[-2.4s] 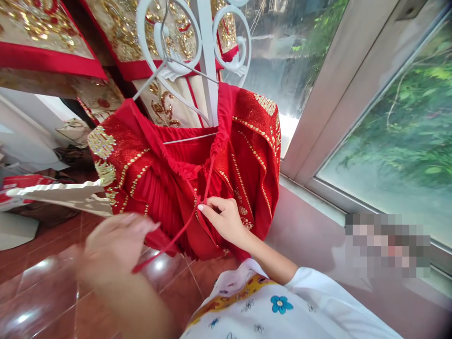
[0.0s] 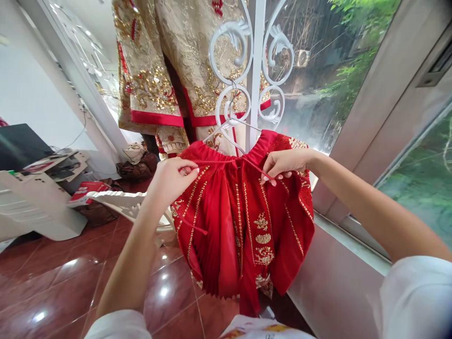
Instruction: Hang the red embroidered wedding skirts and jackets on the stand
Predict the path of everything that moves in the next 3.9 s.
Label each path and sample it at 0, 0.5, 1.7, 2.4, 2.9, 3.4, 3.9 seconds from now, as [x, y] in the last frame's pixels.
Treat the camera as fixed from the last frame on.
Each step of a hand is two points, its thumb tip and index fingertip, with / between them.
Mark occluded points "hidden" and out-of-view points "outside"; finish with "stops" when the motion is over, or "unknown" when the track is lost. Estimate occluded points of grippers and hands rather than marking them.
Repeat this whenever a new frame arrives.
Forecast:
left hand: [196, 169]/[197, 169] [247, 156]/[242, 155] [234, 165]/[226, 161] [227, 162]/[218, 165] [199, 146]/[199, 145] [182, 125]/[187, 141] [191, 147]/[193, 143]
right hand: [264, 183]/[266, 183] [247, 155]/[241, 158] [262, 158]/[265, 157] [270, 156]/[274, 152] [285, 134]/[281, 124] [283, 112]/[282, 130] [287, 143]/[281, 142]

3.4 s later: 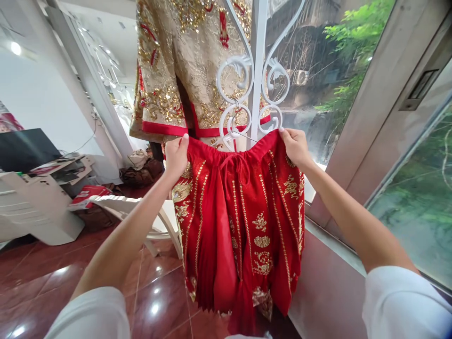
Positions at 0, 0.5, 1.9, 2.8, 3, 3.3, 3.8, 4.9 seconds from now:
left hand: [188, 137]/[192, 152] [195, 157]/[196, 153] outside unknown
right hand: [279, 128]/[278, 144] [284, 156]/[279, 155] unknown

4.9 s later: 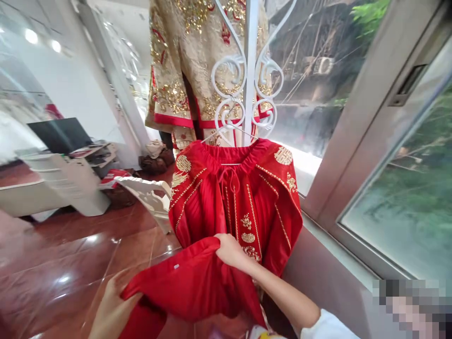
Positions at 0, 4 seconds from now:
red jacket with gold phoenix embroidery: [191, 282] [194, 164]
left hand: [146, 282]/[136, 268] [198, 149]/[192, 164]
right hand: [218, 250]/[211, 247] [265, 135]/[269, 146]

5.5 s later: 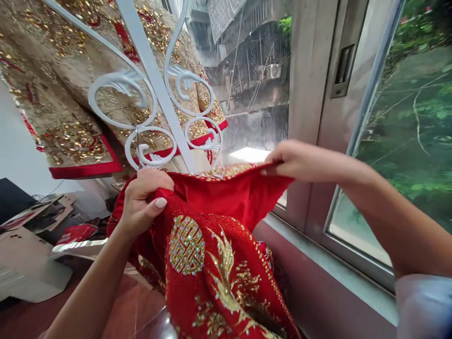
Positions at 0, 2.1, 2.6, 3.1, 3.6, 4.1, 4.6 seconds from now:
red jacket with gold phoenix embroidery: [215, 250] [126, 245] [125, 265] [108, 257] [144, 233] [202, 212] [216, 225]
left hand: [165, 199]/[170, 200] [211, 181]/[205, 180] [134, 232]/[126, 236] [110, 187]/[114, 207] [228, 191]/[232, 176] [224, 250]/[222, 235] unknown
right hand: [259, 179]/[271, 186] [252, 163]/[250, 166] [261, 168]/[257, 165] [261, 146]/[267, 145] [277, 160]/[276, 162] [231, 256]/[224, 237] [277, 234]/[265, 220]

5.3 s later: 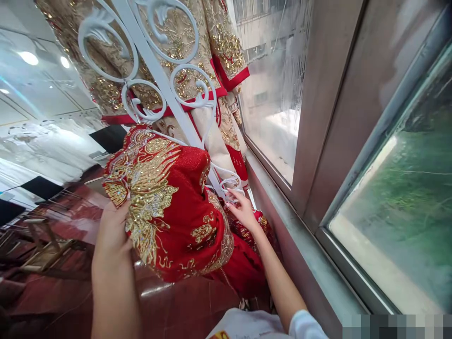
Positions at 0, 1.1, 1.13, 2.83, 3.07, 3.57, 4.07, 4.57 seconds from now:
red jacket with gold phoenix embroidery: [173, 207] [199, 179] [199, 179] [196, 187] [198, 177] [203, 175] [204, 173] [201, 177]
left hand: [147, 193]/[141, 190] [167, 167]/[173, 161] [164, 168]/[174, 162] unknown
right hand: [228, 205]/[225, 191] [231, 233]/[240, 200] [227, 236]/[235, 203] [258, 181]/[262, 179] [257, 207]/[263, 203] [236, 215]/[232, 225] [246, 251]/[249, 257] [240, 236]/[239, 238]

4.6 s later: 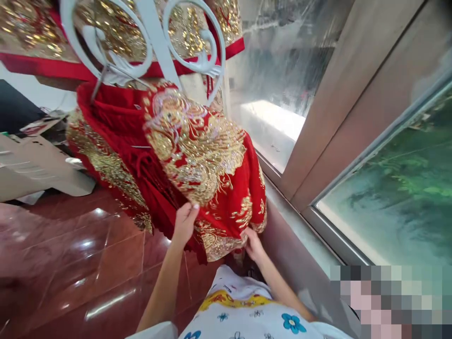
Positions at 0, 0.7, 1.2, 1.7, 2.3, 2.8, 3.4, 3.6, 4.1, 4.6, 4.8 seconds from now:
red jacket with gold phoenix embroidery: [194, 165] [178, 180] [145, 189] [91, 188] [158, 180] [171, 179] [190, 161] [188, 161] [178, 157] [162, 165] [160, 166]
left hand: [202, 204]/[205, 205] [98, 149]/[90, 134] [60, 139]/[68, 112] [51, 138]/[82, 162] [134, 191]/[140, 196] [170, 183]/[173, 182] [148, 233]/[150, 232] [152, 247]/[151, 240] [147, 253]/[148, 242] [155, 261]/[157, 246] [156, 263]/[159, 242]
right hand: [242, 225]/[238, 227] [174, 153]/[188, 111] [139, 123]/[126, 76] [105, 154]/[107, 113] [154, 185]/[162, 193] [154, 173]/[158, 177] [209, 245]/[219, 241] [208, 252]/[216, 247] [188, 265]/[198, 254] [164, 266]/[177, 255] [151, 272]/[169, 259]

